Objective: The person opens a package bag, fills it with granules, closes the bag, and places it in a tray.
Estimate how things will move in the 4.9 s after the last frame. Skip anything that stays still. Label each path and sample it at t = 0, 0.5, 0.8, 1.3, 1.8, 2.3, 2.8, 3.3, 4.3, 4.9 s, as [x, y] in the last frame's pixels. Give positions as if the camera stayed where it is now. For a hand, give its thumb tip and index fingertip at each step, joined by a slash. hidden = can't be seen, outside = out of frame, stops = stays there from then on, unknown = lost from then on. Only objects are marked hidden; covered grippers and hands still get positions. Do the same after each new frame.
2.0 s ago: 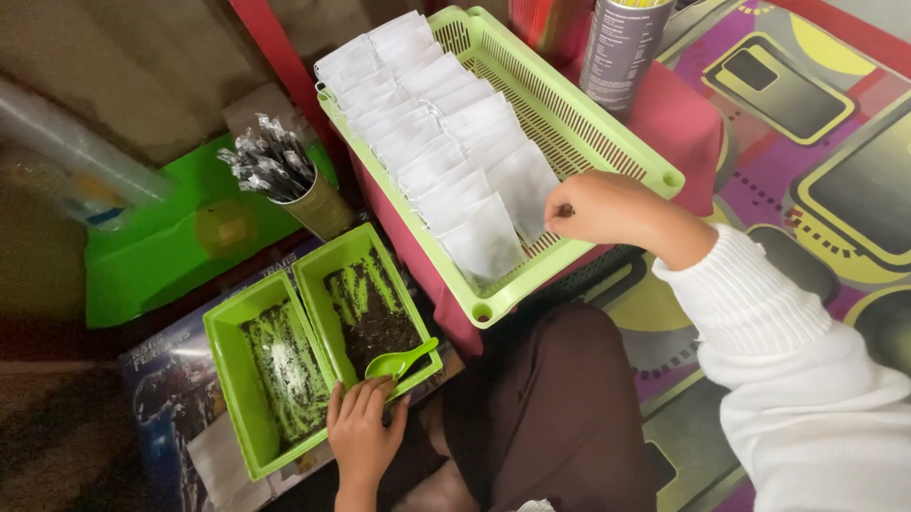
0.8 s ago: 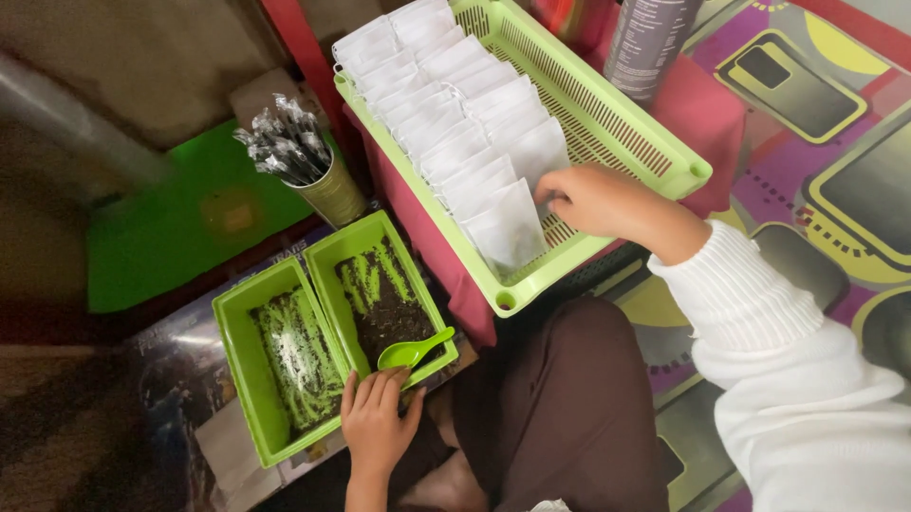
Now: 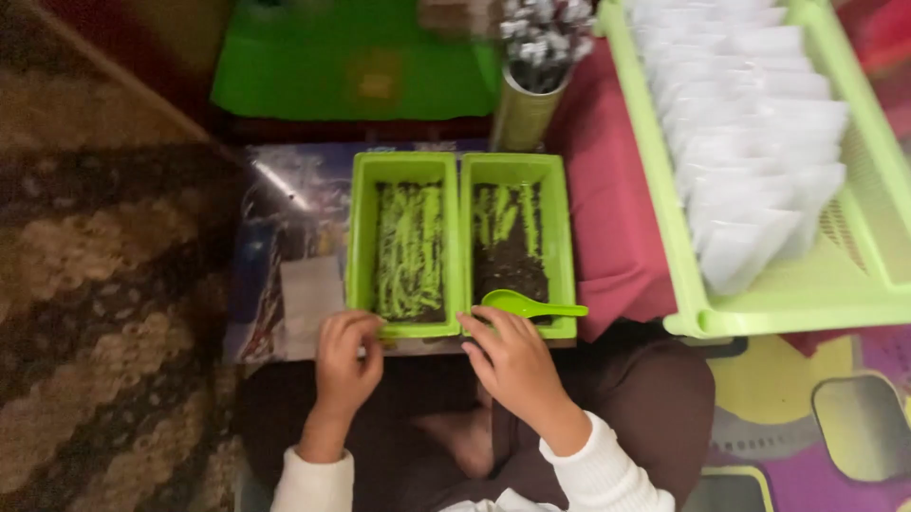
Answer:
white drawstring tea bag: [310, 289] [310, 289] [317, 281] [320, 298] [310, 296] [354, 285] [392, 304] [419, 295] [466, 295] [503, 305]
left hand: [368, 336]/[380, 326] [324, 319]/[333, 309] [320, 315]/[325, 306] [319, 329]/[329, 313] [305, 325]/[312, 316] [370, 306]/[363, 314] [400, 297]/[390, 309] [430, 302]/[408, 328] [501, 336]/[480, 296] [494, 328]/[495, 272]
right hand: [467, 344]/[459, 316] [467, 338]/[464, 323] [465, 337]/[463, 324] [467, 334]/[462, 318] [469, 335]/[464, 317] [460, 334]/[459, 320] [395, 335]/[398, 283] [446, 292]/[437, 283] [493, 316]/[497, 325] [510, 319]/[512, 295]

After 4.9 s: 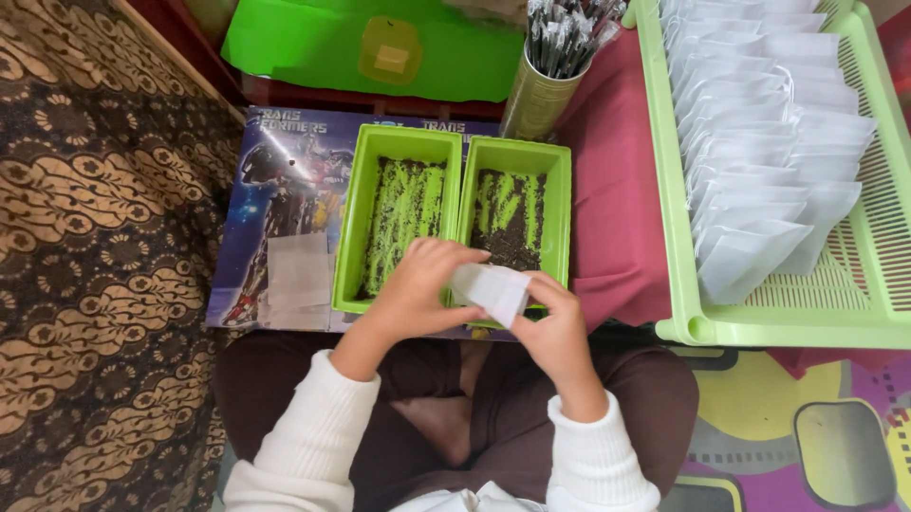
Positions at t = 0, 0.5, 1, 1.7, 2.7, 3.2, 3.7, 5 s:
white drawstring tea bag: [491, 292] [480, 287] [486, 291] [450, 259] [468, 254] [473, 253] stops
green plastic spoon: [541, 299] [541, 299] [541, 299] [514, 305] [520, 294] [547, 256] [532, 266] [539, 292]
left hand: [480, 314]/[486, 258] [446, 259]/[446, 236] [491, 303]/[501, 263] [485, 284]/[467, 231] [478, 283]/[477, 240] [483, 278]/[477, 240] [482, 278]/[480, 238] [505, 283]/[475, 220]
right hand: [497, 306]/[501, 282] [495, 306]/[499, 280] [493, 298]/[485, 287] [547, 315]/[554, 298] [549, 289]/[545, 279] [565, 273]/[559, 266] [548, 284]/[542, 278] [564, 305]/[563, 295]

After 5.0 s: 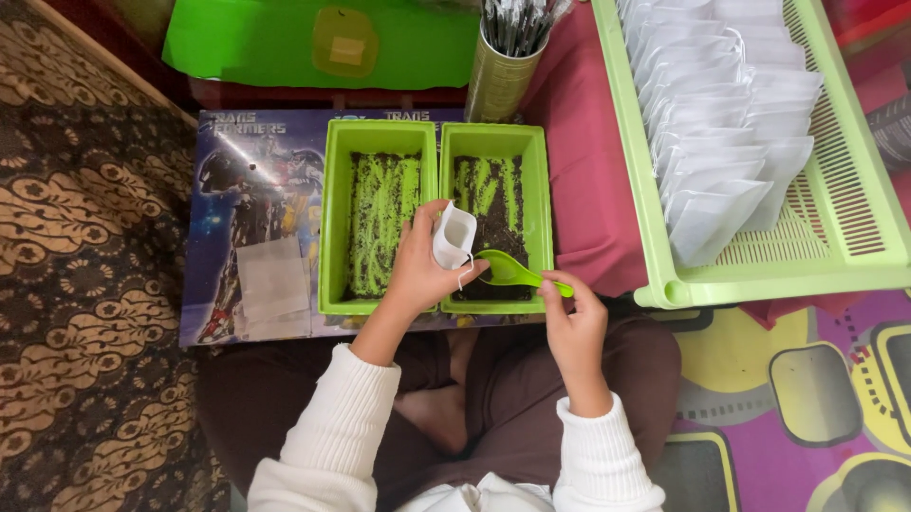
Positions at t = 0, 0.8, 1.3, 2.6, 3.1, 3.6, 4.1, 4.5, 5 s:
green plastic spoon: [518, 274] [529, 271] [535, 265] [545, 243] [527, 249] [518, 271] [516, 269] [530, 276] [509, 286]
left hand: [484, 268]/[448, 208] [468, 267]/[446, 209] [465, 283]/[470, 225] [460, 267]/[458, 207] [464, 267]/[464, 213] [465, 265]/[460, 214] stops
right hand: [544, 284]/[542, 274] [571, 273]/[565, 264] [591, 268]/[577, 260] [572, 277]/[568, 261] [535, 279]/[531, 266] [538, 293]/[530, 283] [538, 285]/[530, 277] [563, 287]/[555, 278] [536, 291]/[529, 285]

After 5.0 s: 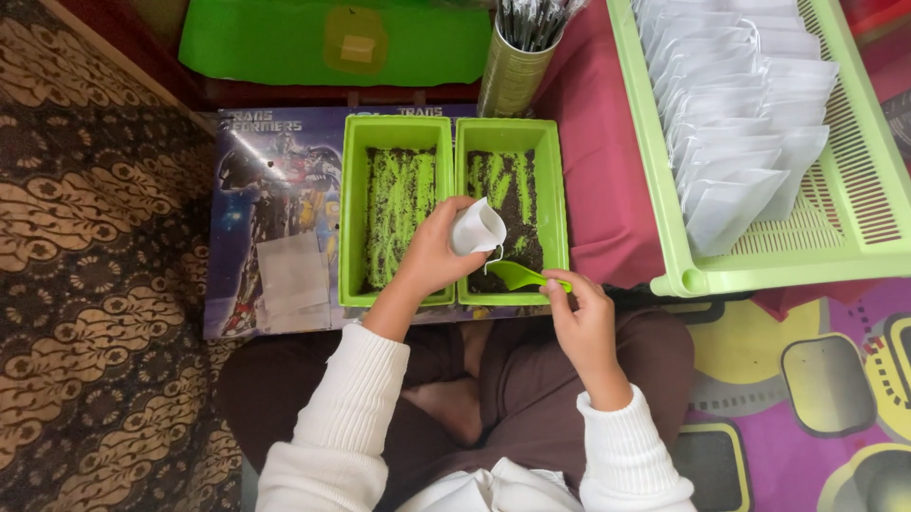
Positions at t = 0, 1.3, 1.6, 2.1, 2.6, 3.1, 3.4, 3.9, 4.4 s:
white drawstring tea bag: [478, 228] [476, 237] [472, 239] [467, 234] [469, 257] [446, 239] [453, 244] [450, 263] [458, 252]
green plastic spoon: [524, 277] [548, 241] [509, 236] [496, 240] [505, 245] [545, 237] [542, 251] [539, 268] [525, 269]
left hand: [487, 255]/[477, 204] [482, 267]/[478, 210] [487, 266]/[481, 205] [483, 261]/[477, 199] [465, 276]/[479, 222] [453, 257]/[445, 225] [459, 268]/[448, 227] [459, 276]/[467, 242] [474, 265]/[471, 240]
right hand: [550, 282]/[543, 276] [610, 242]/[592, 231] [534, 247]/[529, 234] [518, 280]/[509, 270] [528, 274]/[518, 267] [562, 262]/[556, 251] [555, 281]/[547, 271] [564, 278]/[556, 270] [550, 272]/[543, 265]

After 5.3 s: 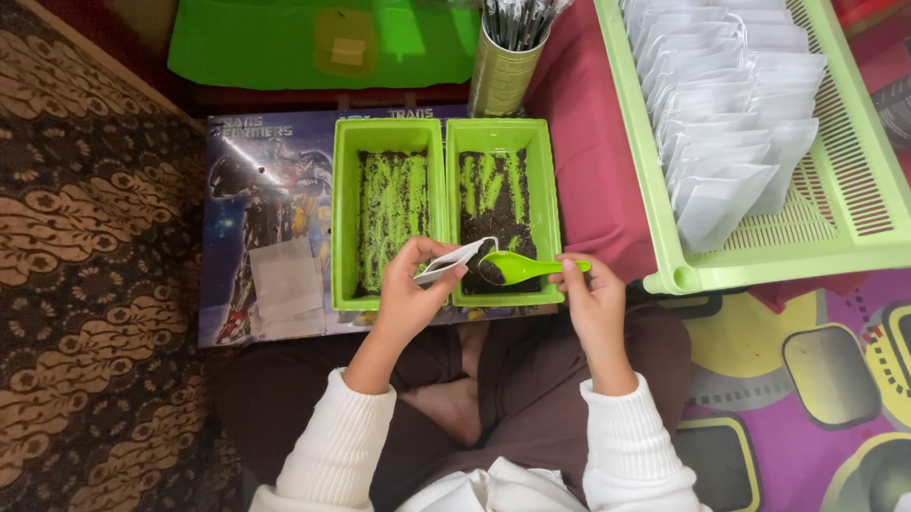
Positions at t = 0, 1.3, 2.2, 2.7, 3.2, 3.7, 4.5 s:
white drawstring tea bag: [450, 262] [468, 269] [465, 277] [453, 272] [452, 280] [455, 275] [463, 266]
green plastic spoon: [527, 267] [539, 274] [530, 273] [515, 266] [509, 264] [506, 260] [500, 264]
left hand: [462, 269]/[447, 261] [475, 280]/[464, 260] [478, 299]/[483, 239] [469, 291]/[480, 236] [467, 270]/[484, 233] [460, 265]/[475, 247] [457, 296]/[466, 244]
right hand: [568, 263]/[557, 258] [601, 266]/[582, 258] [581, 261]/[566, 255] [564, 256]/[551, 251] [545, 257]/[533, 251] [533, 275]/[528, 269] [520, 304]/[511, 295]

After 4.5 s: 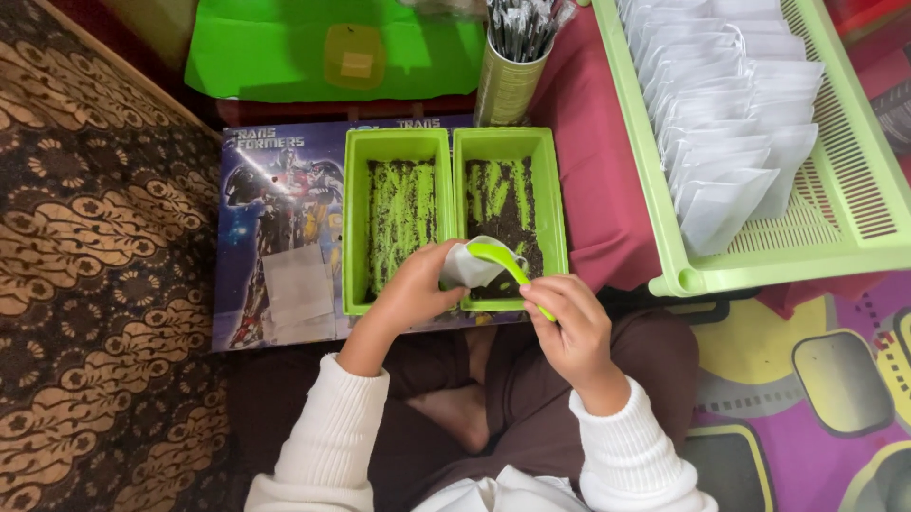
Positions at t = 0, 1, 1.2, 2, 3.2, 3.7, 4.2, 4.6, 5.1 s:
white drawstring tea bag: [471, 266] [443, 238] [446, 237] [462, 239] [460, 237] [469, 244] [465, 247] [468, 246] [481, 255]
green plastic spoon: [507, 262] [509, 265] [507, 281] [514, 246] [521, 262] [534, 261] [545, 258] [548, 240] [543, 250]
left hand: [466, 294]/[474, 244] [462, 267]/[446, 247] [459, 265]/[449, 243] [462, 266]/[460, 237] [462, 266]/[458, 243] [457, 253]/[463, 242] [459, 257]/[450, 256] [458, 255]/[455, 246] [472, 249]/[478, 238]
right hand: [527, 300]/[518, 291] [530, 273]/[527, 268] [531, 286]/[527, 281] [529, 269]/[524, 258] [542, 279]/[543, 270] [562, 277]/[561, 267] [591, 278]/[585, 262] [608, 254]/[598, 239] [570, 262]/[567, 248]

